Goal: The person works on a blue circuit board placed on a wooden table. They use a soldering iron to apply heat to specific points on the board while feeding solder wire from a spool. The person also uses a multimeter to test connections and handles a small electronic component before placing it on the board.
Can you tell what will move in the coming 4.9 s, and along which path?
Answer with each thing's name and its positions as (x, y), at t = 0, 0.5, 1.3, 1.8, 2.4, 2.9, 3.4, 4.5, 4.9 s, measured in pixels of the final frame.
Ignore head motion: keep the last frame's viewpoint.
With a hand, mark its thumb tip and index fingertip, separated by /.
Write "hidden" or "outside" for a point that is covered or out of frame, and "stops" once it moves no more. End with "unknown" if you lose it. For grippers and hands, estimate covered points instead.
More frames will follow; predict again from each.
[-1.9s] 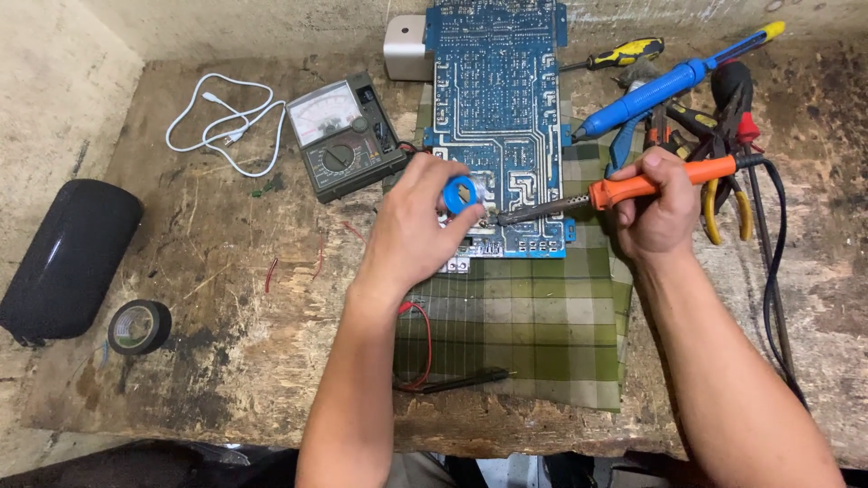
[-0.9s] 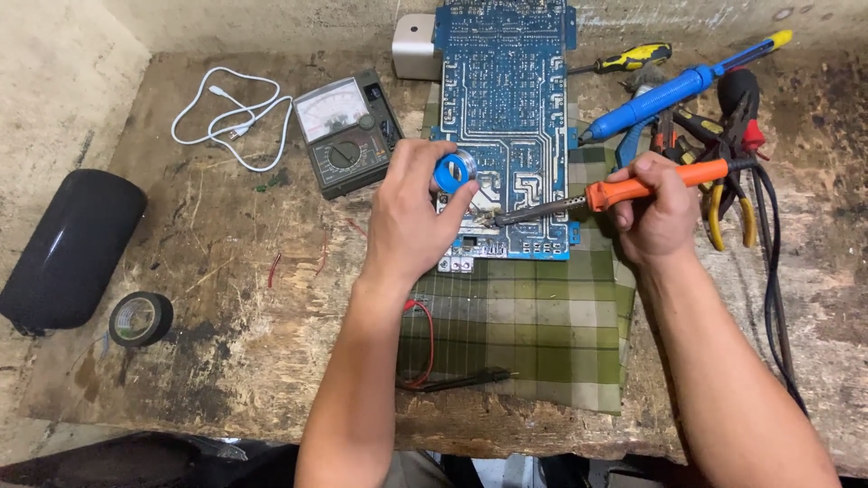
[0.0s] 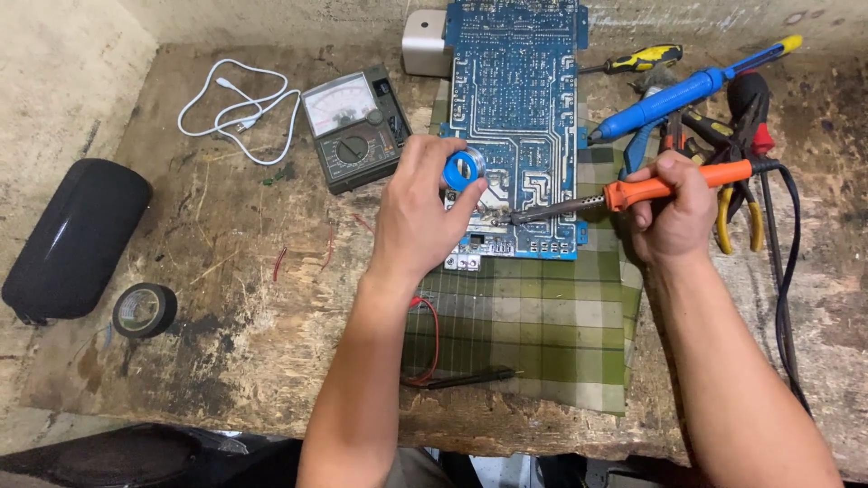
orange soldering iron: (647, 190) (651, 189) (653, 189) (657, 190) (655, 190) (654, 192) (661, 189) (595, 189) (661, 182)
blue solder wire spool: (464, 169) (464, 168) (467, 167) (460, 151) (420, 139) (416, 176) (441, 181) (491, 228) (439, 215)
left hand: (484, 181)/(464, 148) (485, 182)/(465, 148) (486, 179)/(466, 147) (459, 165)/(441, 135) (412, 137)/(409, 124) (442, 148)/(422, 152) (465, 186)/(449, 153) (514, 236)/(528, 216) (461, 222)/(468, 225)
right hand: (667, 164)/(658, 177) (670, 164)/(661, 178) (670, 163)/(661, 184) (674, 163)/(643, 178) (674, 164)/(642, 177) (670, 164)/(643, 177) (692, 161)/(655, 175) (577, 203)/(582, 192) (693, 157)/(662, 176)

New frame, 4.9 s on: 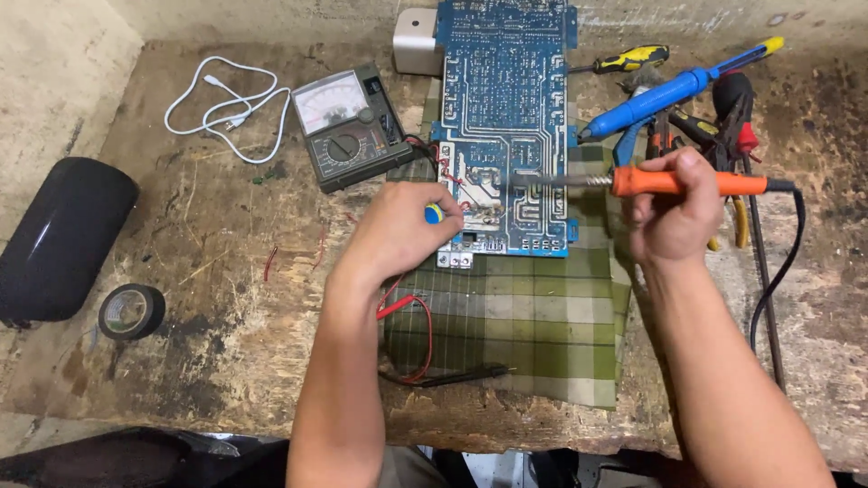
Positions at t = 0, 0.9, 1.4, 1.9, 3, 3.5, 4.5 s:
orange soldering iron: (651, 182) (638, 200) stops
right hand: (683, 157)/(652, 175) (660, 170)/(649, 194) (656, 171)/(630, 187) (659, 176)/(650, 189) (661, 169)/(650, 185) (654, 168)/(646, 190) (652, 169)/(647, 188)

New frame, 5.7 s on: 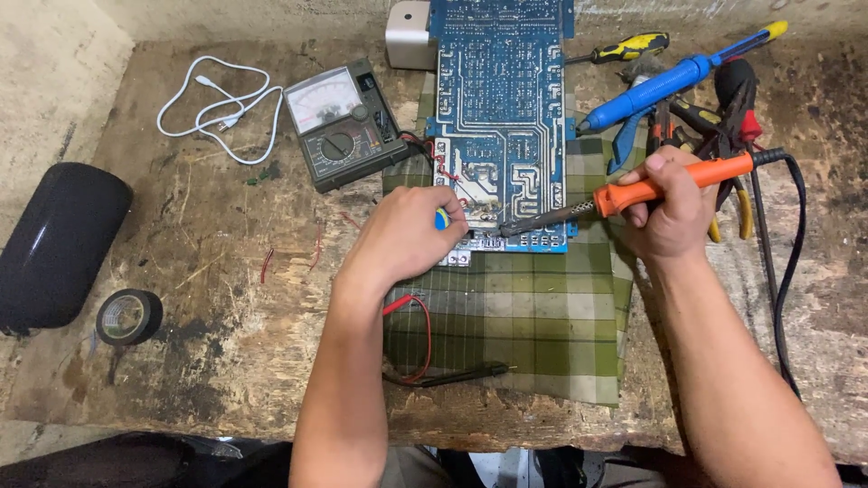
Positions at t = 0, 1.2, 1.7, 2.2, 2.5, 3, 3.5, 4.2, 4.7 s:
orange soldering iron: (637, 191) (635, 187) (637, 189) (636, 188) (635, 189) (634, 187) (635, 188) (636, 188) (588, 184)
left hand: (456, 225)/(460, 230) (457, 226)/(465, 232) (457, 225)/(466, 230) (455, 223)/(468, 229) (458, 223)/(473, 229) (458, 215)/(465, 221) (452, 196)/(454, 192) (372, 182)/(359, 175) (366, 143)/(360, 147)
right hand: (654, 161)/(647, 178) (651, 156)/(645, 175) (656, 157)/(648, 169) (656, 157)/(648, 169) (653, 157)/(646, 173) (653, 156)/(646, 171) (655, 157)/(647, 171) (654, 159)/(647, 176) (563, 216)/(560, 192)

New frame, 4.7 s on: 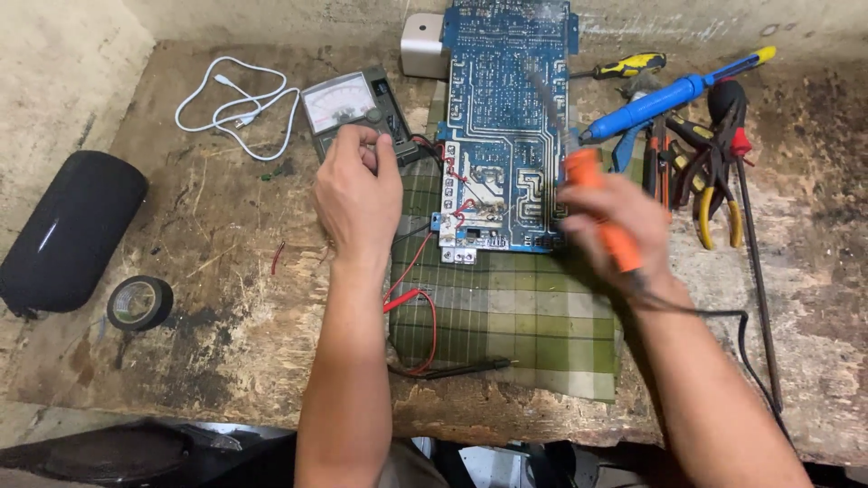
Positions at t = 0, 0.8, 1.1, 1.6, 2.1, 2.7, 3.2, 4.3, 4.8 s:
orange soldering iron: (590, 187) (617, 146) (589, 183) (582, 214) (663, 219) (640, 215) stops
blue circuit board: (507, 125) (514, 94) (512, 109) (513, 124) (518, 134) (518, 127) stops
left hand: (383, 143)/(377, 146) (472, 177)/(486, 191) (509, 213)/(510, 229) (481, 245)/(476, 247) (474, 240)/(466, 258) (470, 243)/(468, 243) stops
right hand: (566, 217)/(564, 194) (550, 190)/(593, 146) (540, 220)/(565, 181) (556, 259)/(559, 218) (690, 200)/(663, 211) (669, 198)/(635, 195) (667, 198)/(634, 197) (668, 195)/(634, 192) (663, 194)/(630, 191)

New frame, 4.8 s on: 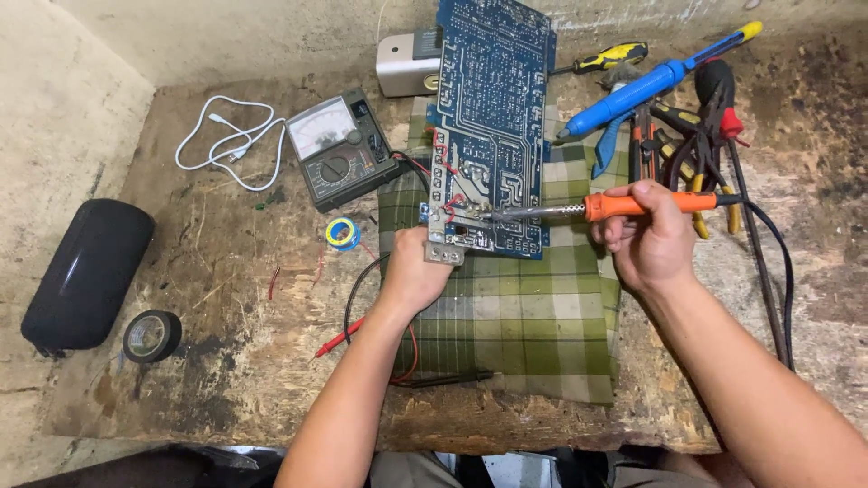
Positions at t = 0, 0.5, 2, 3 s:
orange soldering iron: (620, 205) (621, 205) (620, 223) (613, 201)
right hand: (642, 186)/(610, 186) (641, 187)/(612, 189) (655, 207)/(617, 208) (627, 177)/(619, 202)

